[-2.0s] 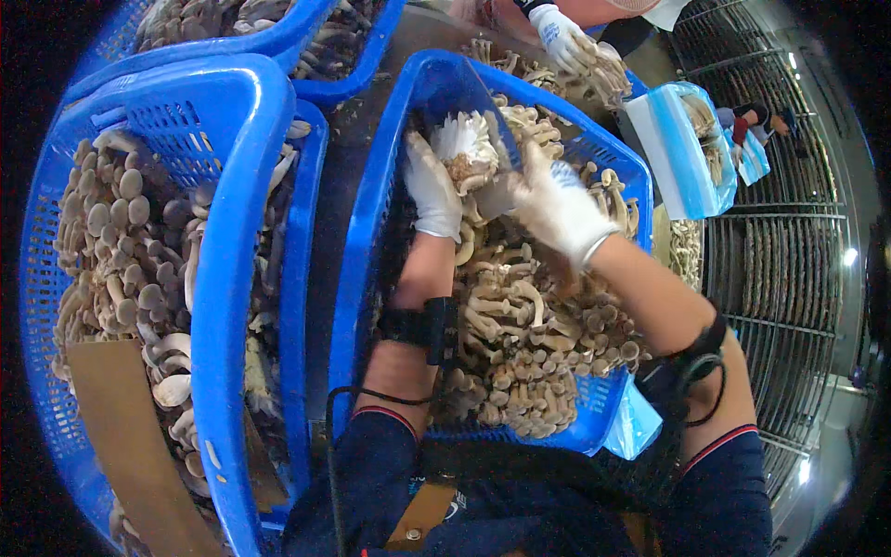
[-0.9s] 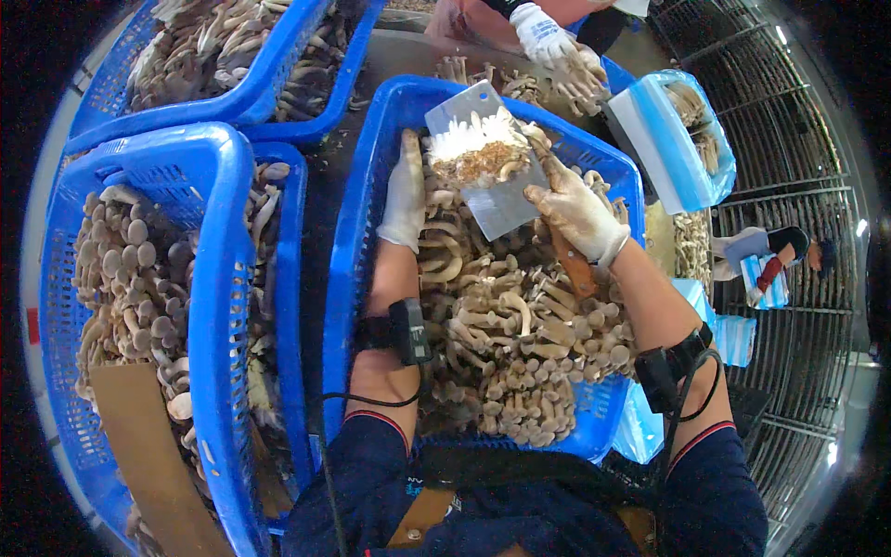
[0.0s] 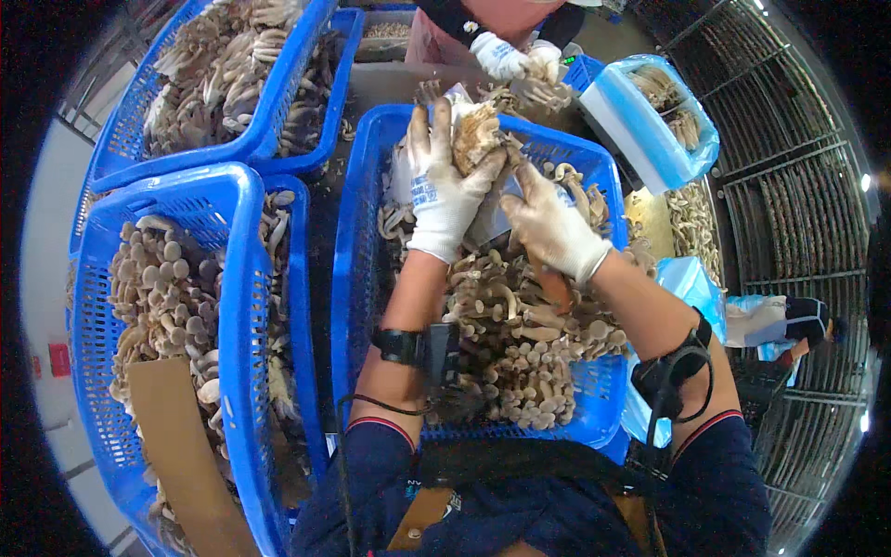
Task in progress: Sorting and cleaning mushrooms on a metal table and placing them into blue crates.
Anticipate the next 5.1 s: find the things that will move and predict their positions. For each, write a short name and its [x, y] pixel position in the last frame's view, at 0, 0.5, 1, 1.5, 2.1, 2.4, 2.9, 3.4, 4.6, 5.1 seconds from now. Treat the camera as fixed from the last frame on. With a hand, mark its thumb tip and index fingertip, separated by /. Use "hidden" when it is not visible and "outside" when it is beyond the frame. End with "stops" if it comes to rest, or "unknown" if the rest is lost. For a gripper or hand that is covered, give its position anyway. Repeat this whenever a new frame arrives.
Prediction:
cleaver with wooden handle: [480, 174] [546, 186] [643, 253] [675, 217] [745, 345] [742, 383] [745, 343] [730, 380] [694, 410] [704, 396]
large mushroom root stub: [475, 131] [344, 39] hidden outside hidden hidden hidden hidden hidden hidden
pale long-stemmed mushroom cluster: hidden hidden hidden [444, 161] [444, 161] [444, 161] [444, 161] [425, 162] [432, 115] [686, 160]
left hand: [491, 158]/[433, 104] [399, 77]/[347, 20] unknown
right hand: [509, 200]/[509, 152] [560, 307]/[580, 241] [647, 325]/[664, 280] [701, 269]/[689, 228] [741, 414]/[753, 370] [729, 422]/[747, 393] [739, 379]/[744, 362] [719, 413]/[734, 396] [677, 439]/[693, 427] [693, 421]/[701, 412]

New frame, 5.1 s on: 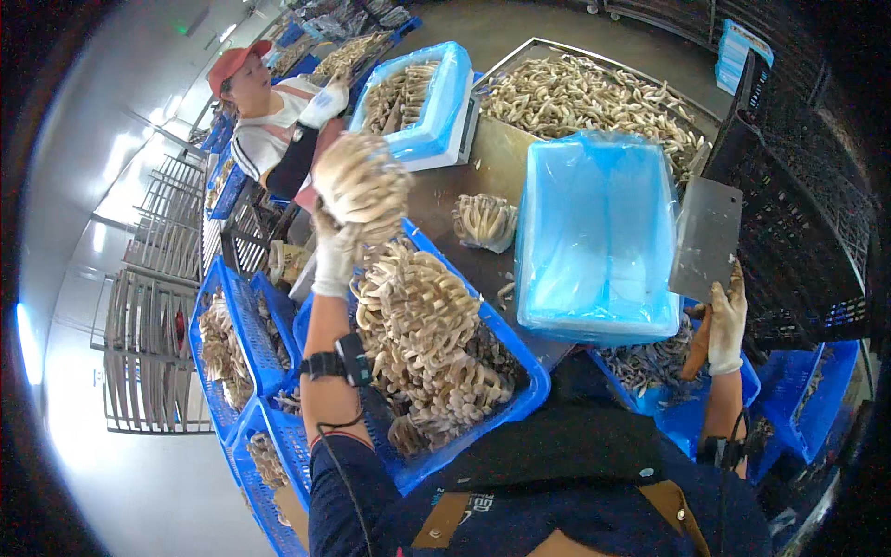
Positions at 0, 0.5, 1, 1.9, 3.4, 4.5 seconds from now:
cleaver with wooden handle: [706, 241] [750, 268] [711, 244] [636, 200] [410, 304] [368, 306]
pale long-stemmed mushroom cluster: [362, 184] [337, 182] [339, 213] [311, 203] hidden hidden
large brown mushroom cluster: [397, 283] [397, 283] [397, 283] [397, 283] [387, 344] [407, 341]
thin white mushroom root slice: hidden hidden hidden hidden [347, 342] [369, 338]
left hand: [360, 217]/[322, 191] [344, 203]/[309, 182] [344, 234]/[310, 213] [432, 292]/[420, 241] [377, 364]/[341, 356] [359, 354]/[342, 360]
right hand: [715, 284]/[725, 257] [758, 305]/[768, 288] [723, 283]/[736, 261] [657, 235]/[665, 206] [450, 303]/[433, 278] [385, 290]/[378, 273]

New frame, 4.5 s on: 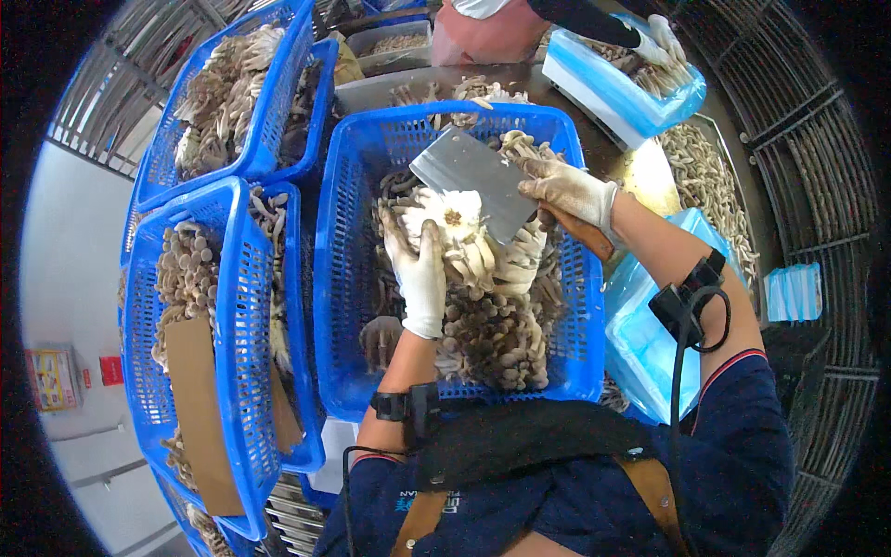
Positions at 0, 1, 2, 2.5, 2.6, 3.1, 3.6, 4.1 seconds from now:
cleaver with wooden handle: [476, 184] [492, 196] [472, 195] [465, 186] [445, 188] [449, 191] [451, 193] [462, 195]
thin white mushroom root slice: [448, 216] [451, 212] [437, 217] [444, 206] [441, 208] [447, 206] [450, 201] [459, 199]
left hand: [425, 224]/[385, 211] [426, 213]/[397, 198] [433, 228]/[386, 217] [459, 230]/[388, 215] [455, 229]/[374, 215] [457, 225]/[383, 225] stops
right hand: [523, 190]/[515, 163] [538, 204]/[523, 175] [513, 205]/[505, 181] [497, 176]/[475, 160] [476, 177]/[459, 162] [476, 177]/[461, 157] [482, 178]/[467, 157] [489, 184]/[473, 161]

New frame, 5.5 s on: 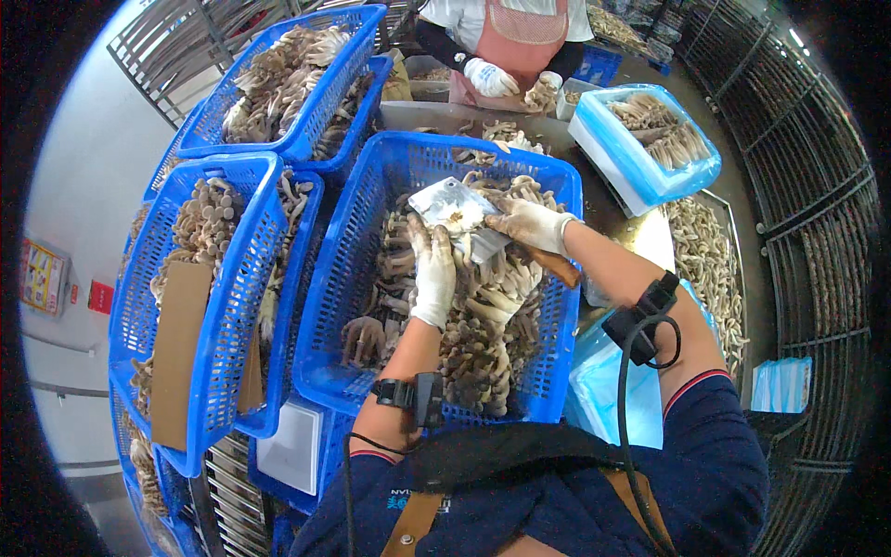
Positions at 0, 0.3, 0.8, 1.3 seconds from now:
cleaver with wooden handle: [461, 220] [448, 216] [553, 217] [541, 269]
large brown mushroom cluster: [462, 262] [455, 262] [468, 241] [438, 252]
thin white mushroom root slice: [457, 216] [444, 211] [553, 212] [534, 270]
left hand: [440, 229]/[414, 218] [424, 230]/[407, 217] [400, 220]/[408, 212] [537, 307]/[521, 235]
right hand: [487, 221]/[481, 201] [473, 223]/[469, 204] [582, 235]/[576, 216] [575, 310]/[576, 269]

